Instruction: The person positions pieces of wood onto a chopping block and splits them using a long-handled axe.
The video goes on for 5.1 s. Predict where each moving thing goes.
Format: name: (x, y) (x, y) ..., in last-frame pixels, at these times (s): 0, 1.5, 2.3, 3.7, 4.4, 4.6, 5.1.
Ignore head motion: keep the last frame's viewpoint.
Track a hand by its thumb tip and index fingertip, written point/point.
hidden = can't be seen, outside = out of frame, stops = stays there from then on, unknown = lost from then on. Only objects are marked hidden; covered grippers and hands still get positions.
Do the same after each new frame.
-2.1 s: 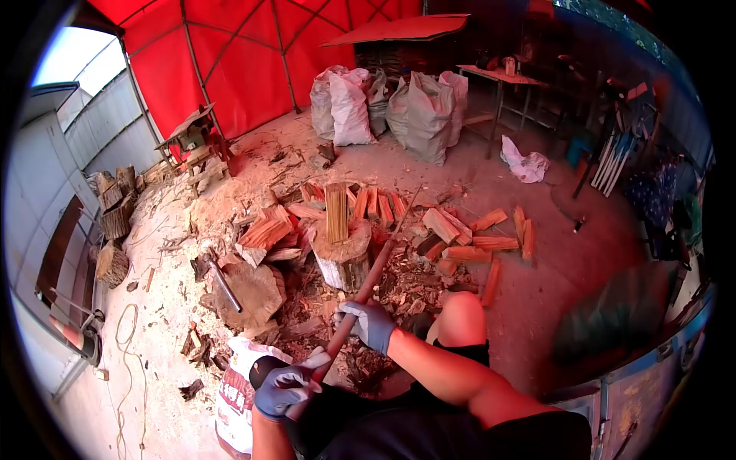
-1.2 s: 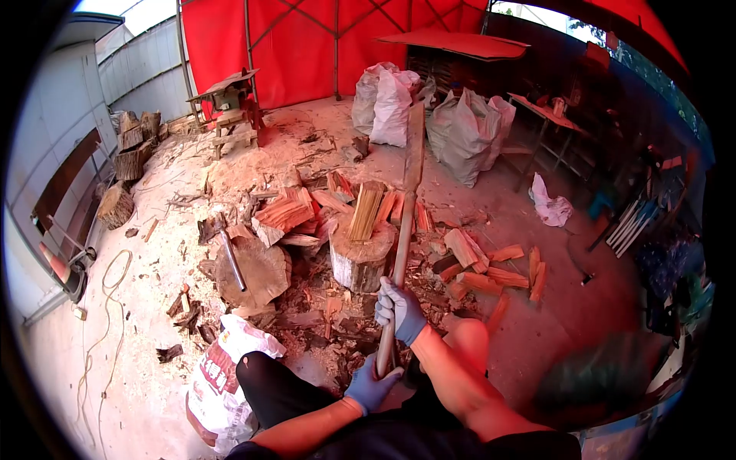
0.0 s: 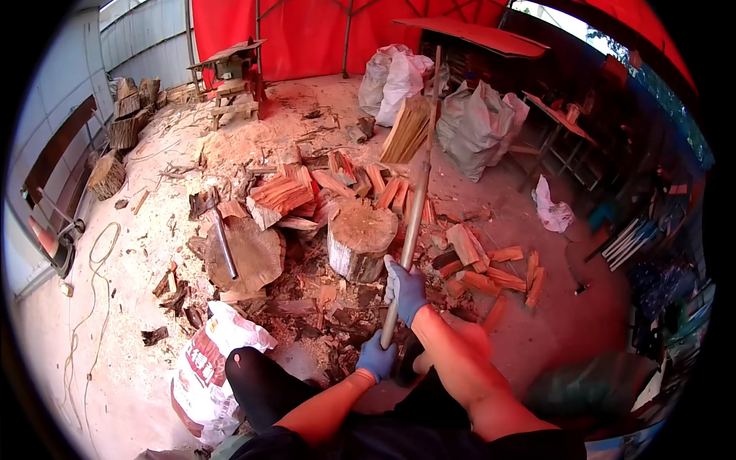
long-handled axe: (416, 213) (374, 269) (375, 295) (234, 218) (231, 200) (237, 198) (254, 200)
small split wood piece: (407, 129) (367, 188) hidden hidden hidden hidden hidden
large wood chunk with bark: (281, 197) (281, 197) (281, 197) (276, 188) (306, 172) (340, 167) (358, 190)
left hand: (394, 343)/(389, 336) (392, 357)/(392, 360) (323, 388)/(311, 364) (218, 195)/(215, 196) (223, 180)/(219, 182) (228, 177)/(224, 178) (239, 176)/(236, 175)
right hand: (387, 259)/(386, 263) (364, 295)/(371, 299) (354, 276)/(355, 286) (262, 226)/(264, 195) (305, 154)/(318, 134) (337, 136)/(342, 121) (382, 187)/(376, 152)

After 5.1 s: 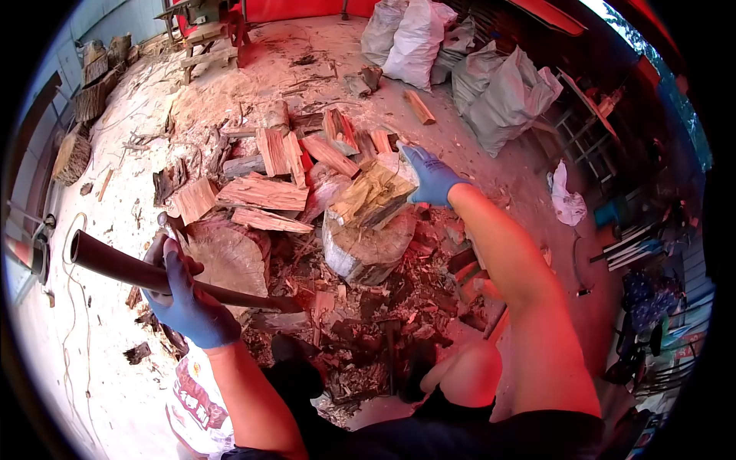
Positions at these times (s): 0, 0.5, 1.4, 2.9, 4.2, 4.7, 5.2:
long-handled axe: (207, 292) (208, 304) (219, 322) (495, 373) (402, 290) (652, 271) (391, 301)
large wood chunk with bark: (375, 193) (381, 195) (385, 192) (471, 329) (403, 240) hidden (379, 245)
left hand: (169, 252)/(166, 238) (173, 263)/(171, 249) (187, 289)/(183, 270) outside (389, 402)/(382, 397) (437, 403)/(434, 388) (387, 402)/(386, 399)
right hand: (413, 199)/(409, 142) (414, 200)/(414, 145) (411, 193)/(417, 137) (430, 412)/(426, 403) (371, 329)/(376, 337) (555, 366)/(528, 399) (377, 319)/(382, 326)

